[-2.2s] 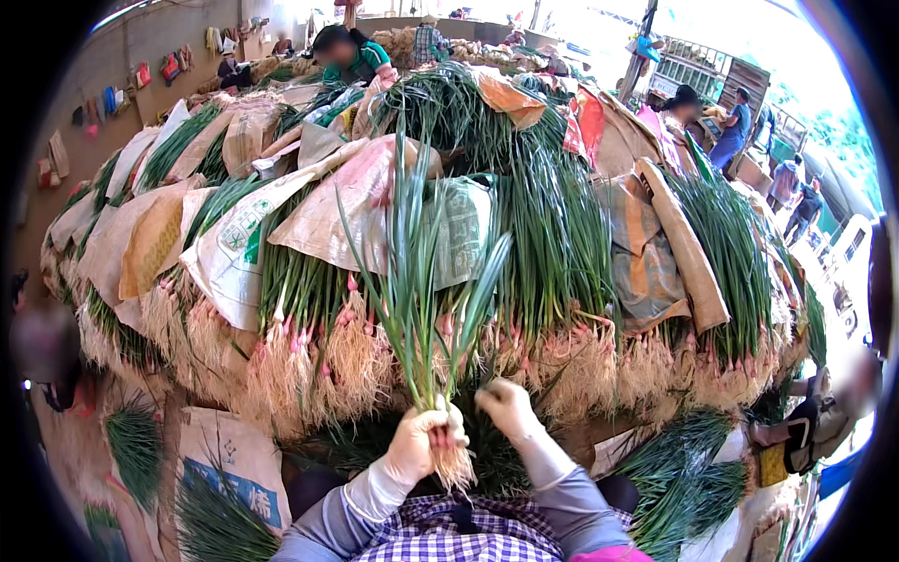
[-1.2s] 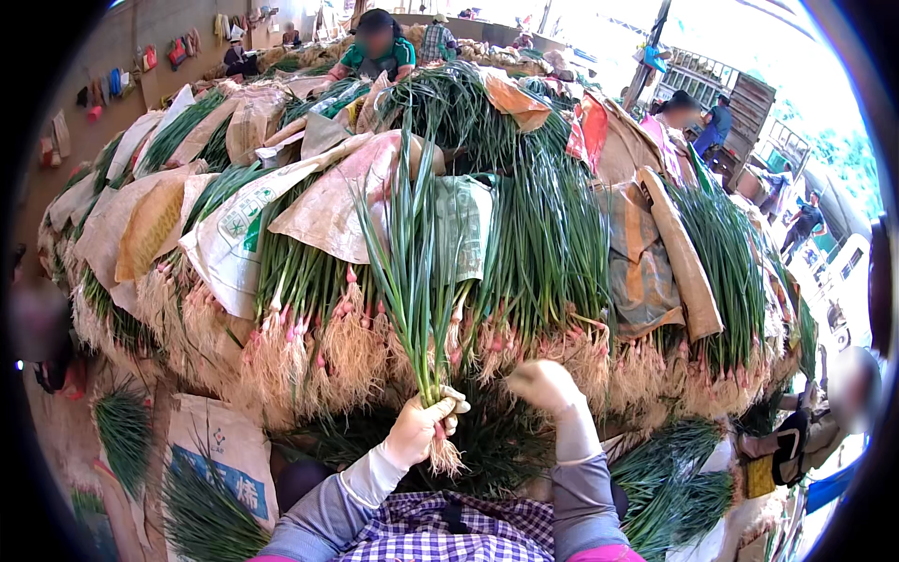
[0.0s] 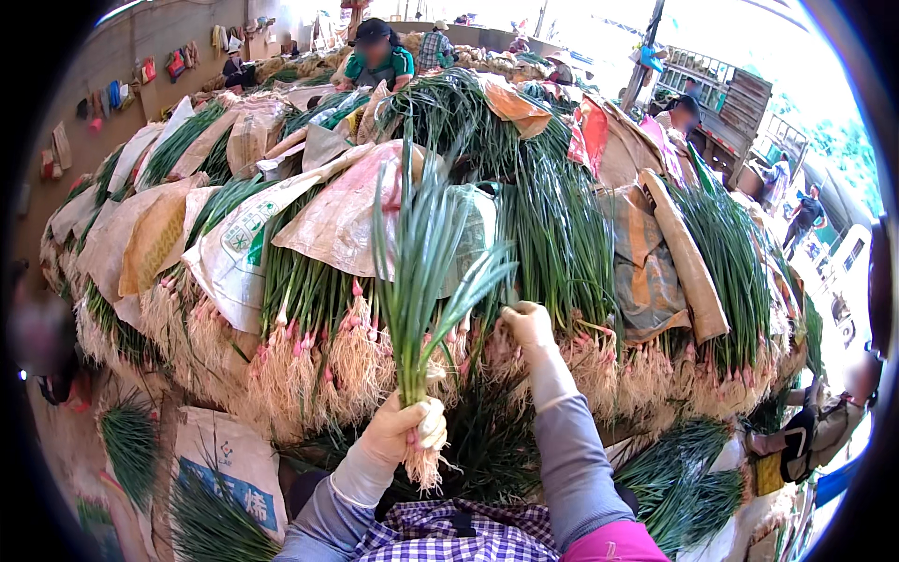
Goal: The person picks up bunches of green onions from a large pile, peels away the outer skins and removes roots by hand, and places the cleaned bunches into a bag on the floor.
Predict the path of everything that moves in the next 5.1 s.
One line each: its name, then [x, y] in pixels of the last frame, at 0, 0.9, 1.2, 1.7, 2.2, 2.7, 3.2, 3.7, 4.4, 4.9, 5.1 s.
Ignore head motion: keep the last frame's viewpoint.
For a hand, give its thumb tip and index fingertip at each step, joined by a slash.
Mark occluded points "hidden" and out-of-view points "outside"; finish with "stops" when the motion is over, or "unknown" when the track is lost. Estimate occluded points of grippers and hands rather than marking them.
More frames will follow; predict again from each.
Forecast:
bunch of green onions: [416, 323] [430, 327] [451, 332] [446, 321] [440, 334] [462, 343] [429, 328] [431, 325] [434, 325] [457, 336] [466, 337]
left hand: [422, 404]/[446, 378] [451, 406]/[455, 410] [473, 422]/[473, 425] [437, 401]/[454, 391] [465, 420]/[466, 421] [470, 429]/[475, 430] [445, 407]/[454, 399] [450, 409]/[455, 398] [459, 402]/[462, 393] [475, 419]/[484, 410] [486, 425]/[494, 417]
right hand: [510, 312]/[510, 316] [498, 330]/[502, 328] [479, 395]/[482, 395] [507, 300]/[518, 297] [471, 402]/[473, 404] [494, 400]/[488, 392] [655, 485]/[658, 485] [531, 336]/[531, 335] [530, 343]/[543, 341] [543, 358]/[537, 359] [532, 374]/[524, 374]

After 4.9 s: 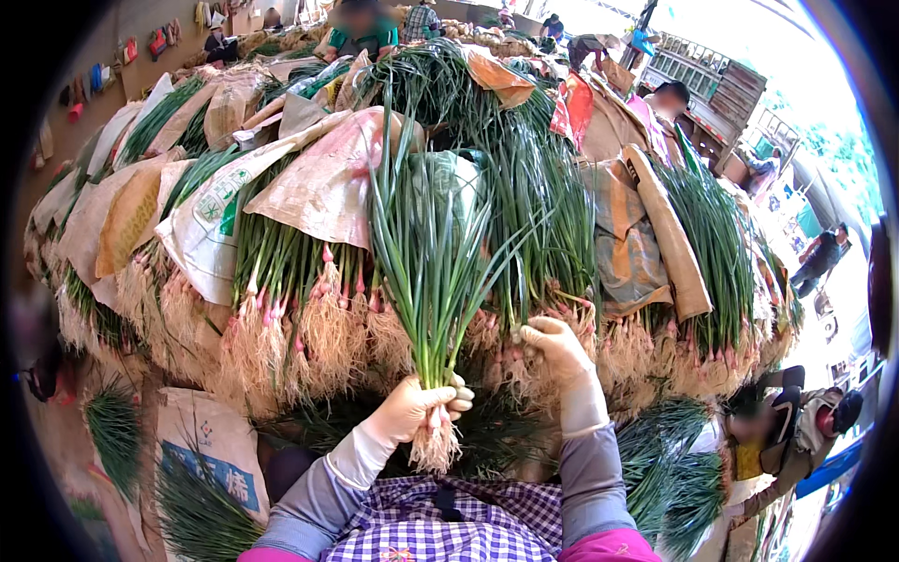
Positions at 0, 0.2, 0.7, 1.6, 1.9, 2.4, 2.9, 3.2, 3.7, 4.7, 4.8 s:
bunch of green onions: [434, 305] [444, 307] [451, 293] [441, 301] [439, 303] [447, 311] [423, 316] [419, 304] [392, 309] [400, 307] [399, 302]
left hand: [452, 392]/[461, 383] [463, 398]/[471, 390] [477, 375]/[486, 376] [456, 403]/[473, 378] [465, 391]/[469, 396] [468, 406]/[475, 413] [443, 393]/[449, 395] [443, 392]/[449, 385] [414, 395]/[431, 369] [423, 406]/[442, 380] [425, 399]/[434, 378]
right hand: [522, 330]/[516, 331] [511, 347]/[503, 346] [496, 317]/[494, 319] [529, 299]/[539, 287] [513, 347]/[505, 345] [467, 365]/[477, 367] [491, 349]/[491, 352] [556, 297]/[559, 293] [507, 394]/[501, 384] [518, 307]/[523, 304] [523, 288]/[528, 289]

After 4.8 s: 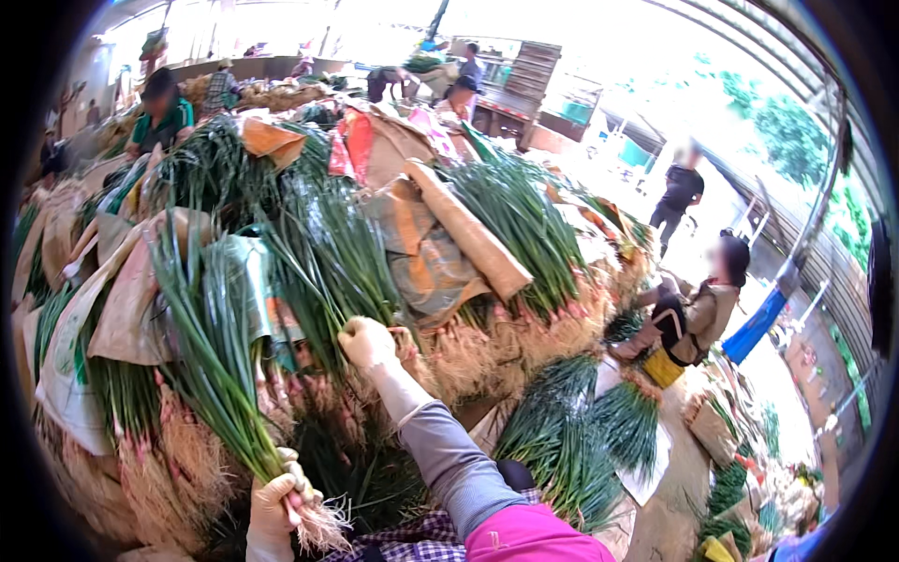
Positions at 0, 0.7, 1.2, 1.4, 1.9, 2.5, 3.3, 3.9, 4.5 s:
bunch of green onions: [229, 398] [257, 391] [253, 397] [241, 399] [246, 393] [254, 391] [265, 402] [252, 395] [264, 400]
left hand: [290, 477]/[290, 455] [326, 459]/[331, 454] [318, 470]/[324, 460] [307, 479]/[310, 468] [305, 466]/[310, 448] [317, 469]/[324, 459] [331, 473]/[334, 465] [311, 470]/[313, 453] [325, 475]/[328, 464]
right hand: [342, 337]/[348, 336] [351, 415]/[345, 414] [338, 443]/[326, 431] [312, 456]/[308, 455] [349, 375]/[356, 369] [341, 368]/[347, 363] [327, 432]/[316, 433] [337, 399]/[345, 392] [316, 441]/[314, 442]

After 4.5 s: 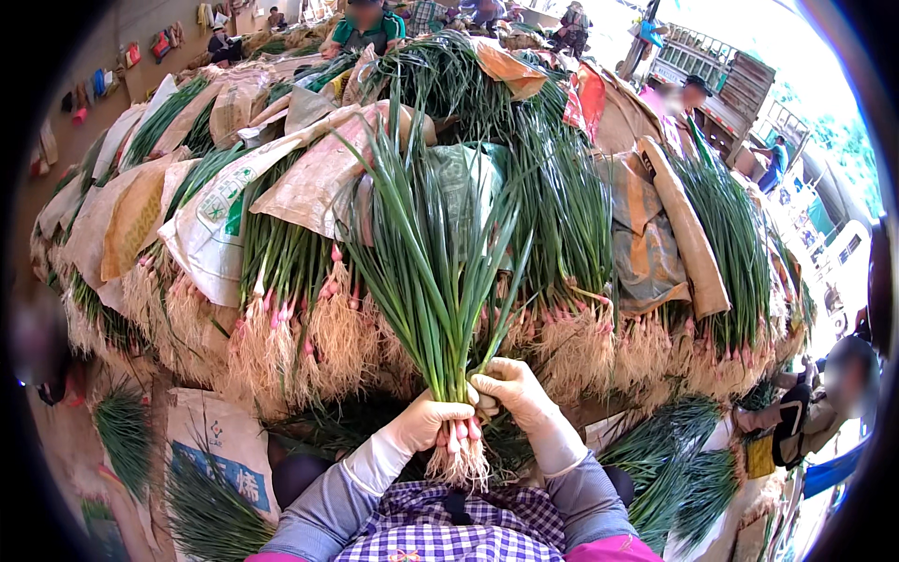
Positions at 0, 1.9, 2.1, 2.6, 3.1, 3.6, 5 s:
left hand: [468, 412]/[476, 402] [473, 412]/[479, 407] [464, 411]/[473, 407] [445, 413]/[452, 392] [467, 404]/[474, 392] [465, 405]/[474, 399] [463, 414]/[472, 401]
right hand: [474, 376]/[468, 375] [487, 385]/[483, 383] [475, 367]/[476, 377] [495, 305]/[511, 296] [513, 367]/[501, 364] [480, 369]/[483, 383] [503, 337]/[502, 345]

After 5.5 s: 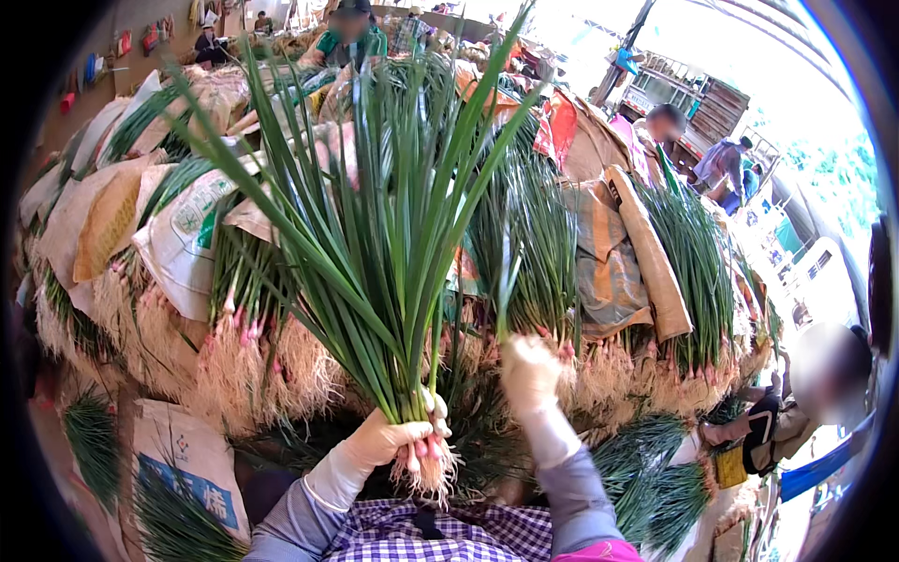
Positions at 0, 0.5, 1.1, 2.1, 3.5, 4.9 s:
bunch of green onions: [393, 302] [403, 320] [422, 331] [420, 331] [393, 329] [398, 337]
left hand: [427, 434]/[434, 411] [434, 416]/[447, 387] [455, 432]/[463, 426] [434, 432]/[446, 419] [437, 431]/[447, 418] [448, 436]/[460, 429]
right hand: [513, 352]/[517, 354] [566, 331]/[579, 329] [469, 411]/[463, 407] [461, 409]/[447, 406] [482, 369]/[489, 366] [457, 390]/[461, 400]

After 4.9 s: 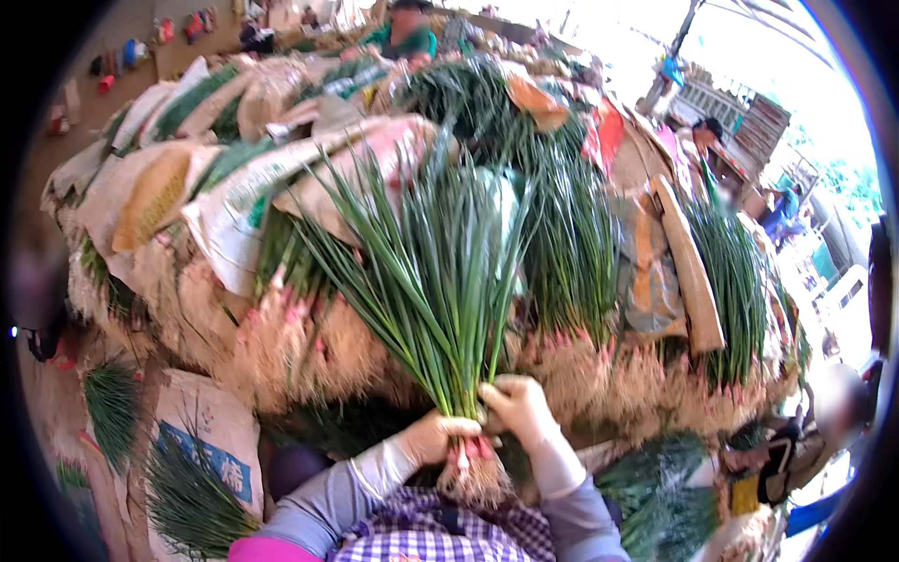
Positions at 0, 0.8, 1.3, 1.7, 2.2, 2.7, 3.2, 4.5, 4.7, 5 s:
bunch of green onions: [444, 326] [456, 315] [462, 336] [443, 288] [437, 317] [446, 334] [458, 336] [452, 323] [433, 322] [441, 322]
left hand: [482, 428]/[494, 422] [477, 437]/[488, 430] [462, 436]/[476, 431] [482, 403]/[496, 400] [467, 403]/[483, 389] [472, 424]/[481, 425] [480, 435]/[487, 437] [470, 421]/[481, 425] [452, 421]/[466, 411] [457, 419]/[480, 387]
right hand: [496, 383]/[498, 394] [516, 390]/[491, 386] [501, 393]/[489, 393] [575, 329]/[587, 325] [597, 304]/[594, 304] [484, 391]/[489, 400] [499, 394]/[491, 390] [484, 414]/[481, 419] [528, 375]/[529, 367] [602, 298]/[609, 293]

